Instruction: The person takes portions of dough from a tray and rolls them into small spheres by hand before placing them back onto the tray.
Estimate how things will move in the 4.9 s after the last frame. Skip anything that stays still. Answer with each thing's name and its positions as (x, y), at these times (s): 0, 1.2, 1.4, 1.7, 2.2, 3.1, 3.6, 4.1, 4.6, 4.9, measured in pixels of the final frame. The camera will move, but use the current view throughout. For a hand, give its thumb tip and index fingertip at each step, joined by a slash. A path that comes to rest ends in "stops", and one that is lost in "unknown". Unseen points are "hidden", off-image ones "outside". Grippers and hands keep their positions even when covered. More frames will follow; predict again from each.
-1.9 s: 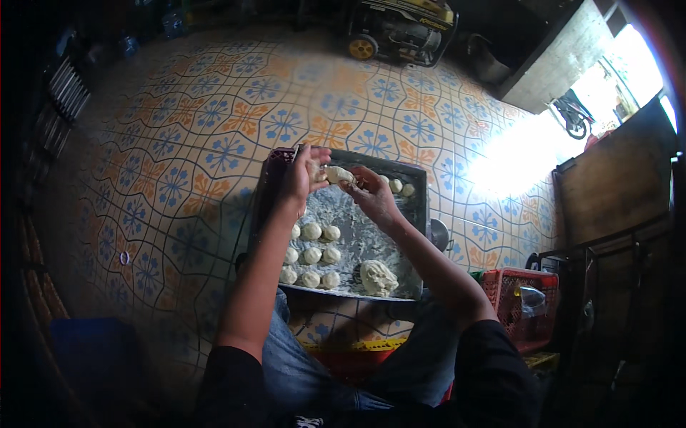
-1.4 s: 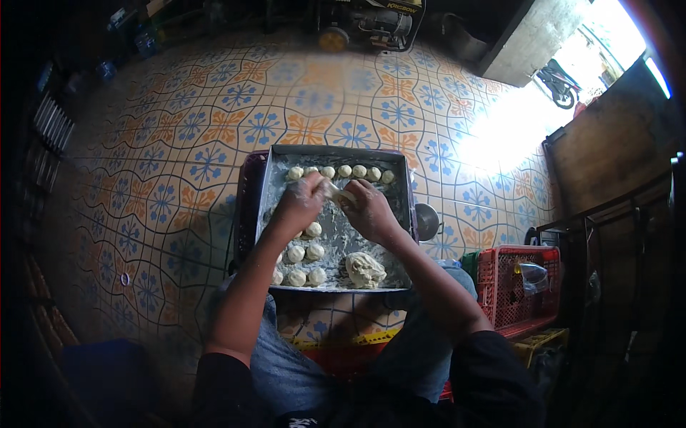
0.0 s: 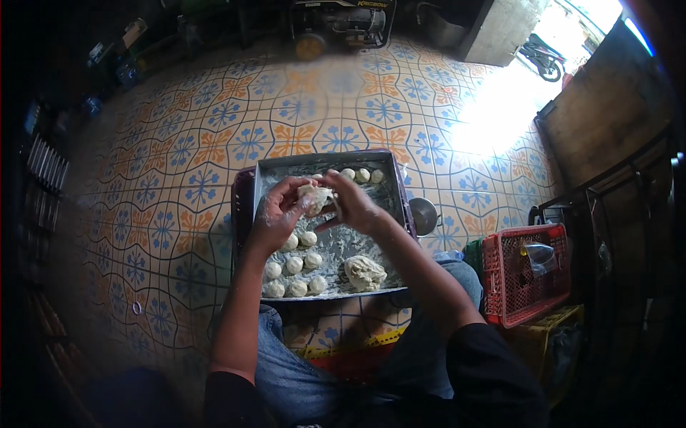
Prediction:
smooth dough ball: (314, 199) hidden hidden hidden hidden (341, 223) (301, 210) (306, 198) (327, 199) (260, 184)
small irregular dough piece: hidden (366, 204) (366, 204) (366, 204) (366, 204) (360, 204) (358, 204) (341, 189) (357, 204) (426, 191)
left hand: (309, 199)/(310, 183) (312, 193)/(323, 178) (291, 191)/(325, 180) (294, 195)/(350, 200) (310, 202)/(356, 206) (314, 201)/(347, 200) (297, 187)/(302, 199) (323, 197)/(318, 180) (332, 195)/(332, 202) (256, 167)/(265, 163)
right hand: (333, 172)/(313, 182) (301, 196)/(298, 180) (309, 193)/(305, 184) (326, 223)/(323, 200) (327, 230)/(321, 207) (333, 222)/(325, 199) (362, 218)/(359, 194) (338, 199)/(337, 187) (359, 213)/(360, 204) (424, 213)/(406, 199)

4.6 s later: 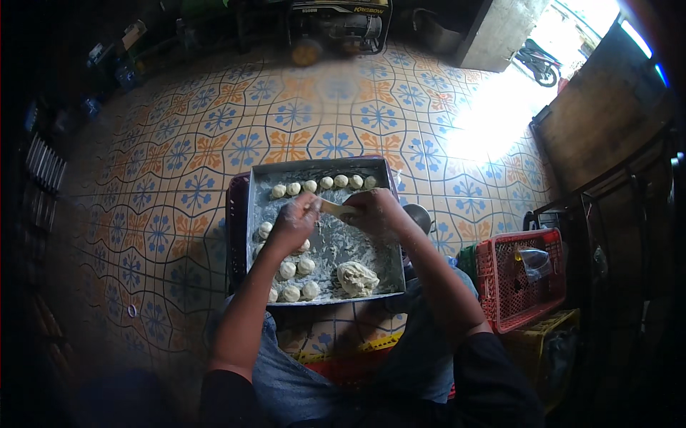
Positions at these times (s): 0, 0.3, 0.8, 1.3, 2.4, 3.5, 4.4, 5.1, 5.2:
smooth dough ball: (316, 205) (251, 191) (286, 213) (304, 233) hidden hidden hidden (310, 219) (312, 218)
small irregular dough piece: (345, 211) (411, 198) (350, 215) stops
left hand: (321, 202)/(321, 209) (247, 174)/(255, 170) (283, 199)/(288, 182) (311, 218)/(322, 187) (282, 204)/(329, 196) (296, 212)/(323, 196) (279, 209)/(331, 190) (265, 195)/(320, 175) (278, 202)/(332, 185)
right hand: (347, 220)/(349, 211) (410, 220)/(392, 206) (347, 175)/(346, 155) (317, 210)/(287, 221) (310, 234)/(298, 210) (307, 226)/(291, 209) (302, 258)/(293, 212) (323, 242)/(311, 198) (306, 243)/(294, 208)

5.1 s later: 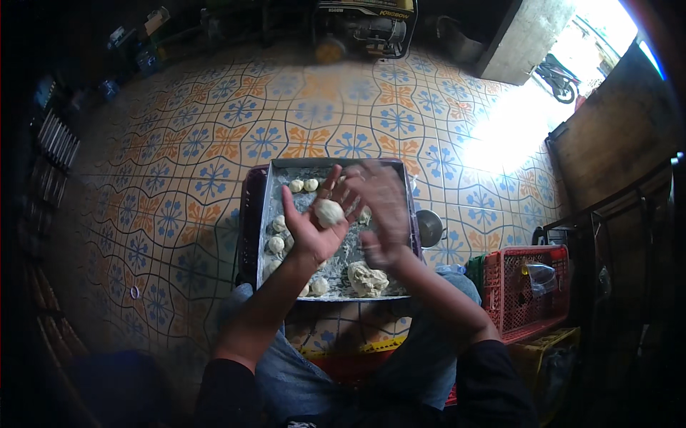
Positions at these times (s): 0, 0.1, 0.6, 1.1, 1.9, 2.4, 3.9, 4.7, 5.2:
smooth dough ball: (328, 213) (330, 213) (340, 211) (350, 209) (326, 205) (356, 206) hidden hidden hidden
left hand: (285, 186)/(342, 171) (297, 193)/(353, 181) (296, 185)/(351, 175) (304, 187)/(359, 184) (319, 191)/(332, 196) (368, 219)/(342, 168) (284, 191)/(354, 183) (305, 202)/(367, 198) (317, 200)/(368, 205)
right hand: (342, 236)/(334, 192) (323, 236)/(314, 201) (316, 238)/(311, 198) (333, 204)/(328, 178) (387, 156)/(377, 148) (384, 180)/(342, 179) (325, 245)/(312, 211) (344, 218)/(340, 197) (329, 230)/(329, 208)

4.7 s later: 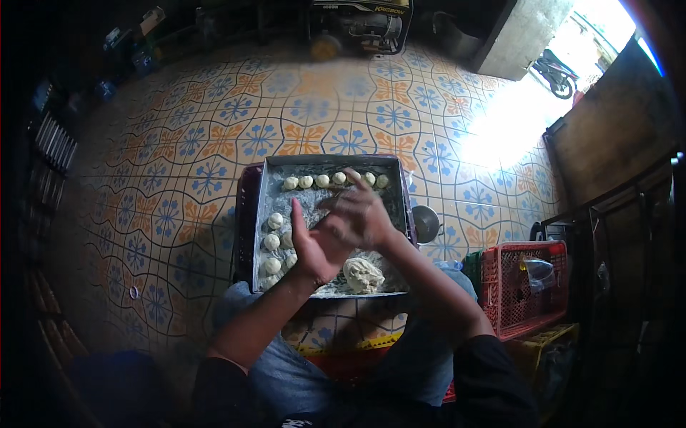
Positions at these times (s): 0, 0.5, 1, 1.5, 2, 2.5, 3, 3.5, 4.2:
smooth dough ball: hidden hidden (337, 224) (334, 217) (331, 208) hidden hidden hidden hidden
left hand: (299, 200)/(361, 196) (311, 198)/(362, 202) (330, 198)/(344, 216) (376, 237)/(375, 209) (324, 193)/(338, 175) (293, 207)/(341, 195) (301, 203)/(359, 198) (287, 200)/(349, 192) (287, 192)/(345, 188)
right hand: (337, 216)/(334, 195) (323, 228)/(323, 206) (356, 183)/(326, 189) (376, 189)/(325, 181) (328, 230)/(330, 175) (313, 232)/(305, 197) (311, 234)/(308, 200) (319, 240)/(309, 211) (307, 237)/(304, 208)

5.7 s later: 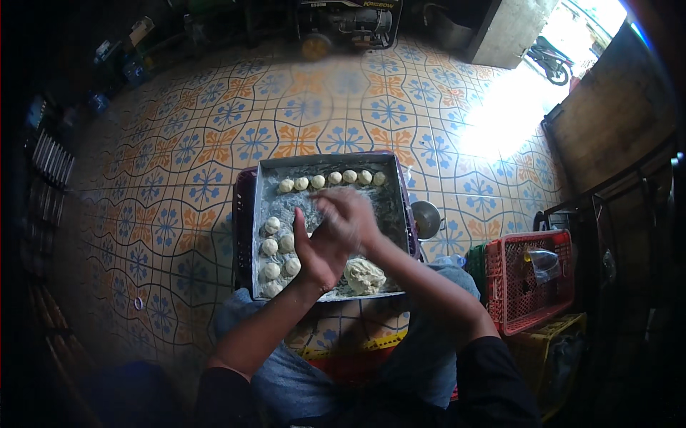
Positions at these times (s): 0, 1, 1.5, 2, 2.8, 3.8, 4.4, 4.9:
left hand: (286, 209)/(343, 197) (275, 200)/(334, 187) (275, 200)/(336, 191) (276, 200)/(335, 191) (276, 198)/(326, 187) (289, 193)/(327, 197) (288, 191)/(321, 198) (284, 195)/(321, 200)
right hand: (304, 230)/(304, 215) (307, 269)/(300, 226) (315, 278)/(298, 226) (317, 274)/(297, 227) (314, 274)/(294, 225) (314, 266)/(295, 218) (305, 266)/(293, 222) (315, 276)/(292, 225)

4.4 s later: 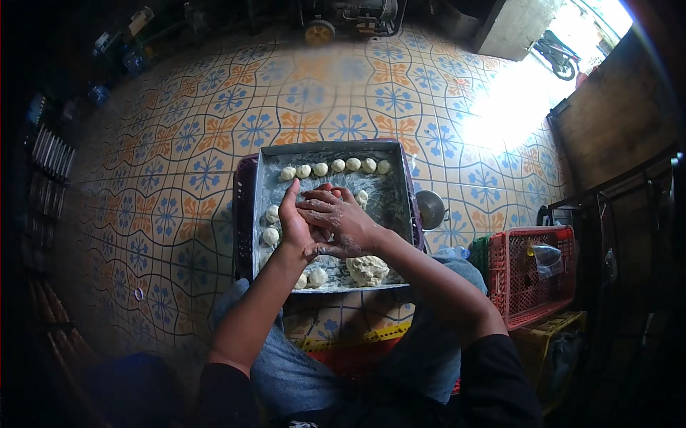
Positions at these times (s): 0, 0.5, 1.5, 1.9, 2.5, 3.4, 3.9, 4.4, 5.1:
smooth dough ball: hidden hidden hidden hidden hidden hidden (327, 231) (327, 222) (327, 207)
right hand: (310, 257)/(298, 212) (320, 267)/(297, 215) (313, 261)/(298, 207) (311, 263)/(298, 209) (316, 253)/(297, 214) (321, 274)/(294, 211) (320, 263)/(298, 207) (318, 235)/(300, 206) (320, 229)/(308, 188)

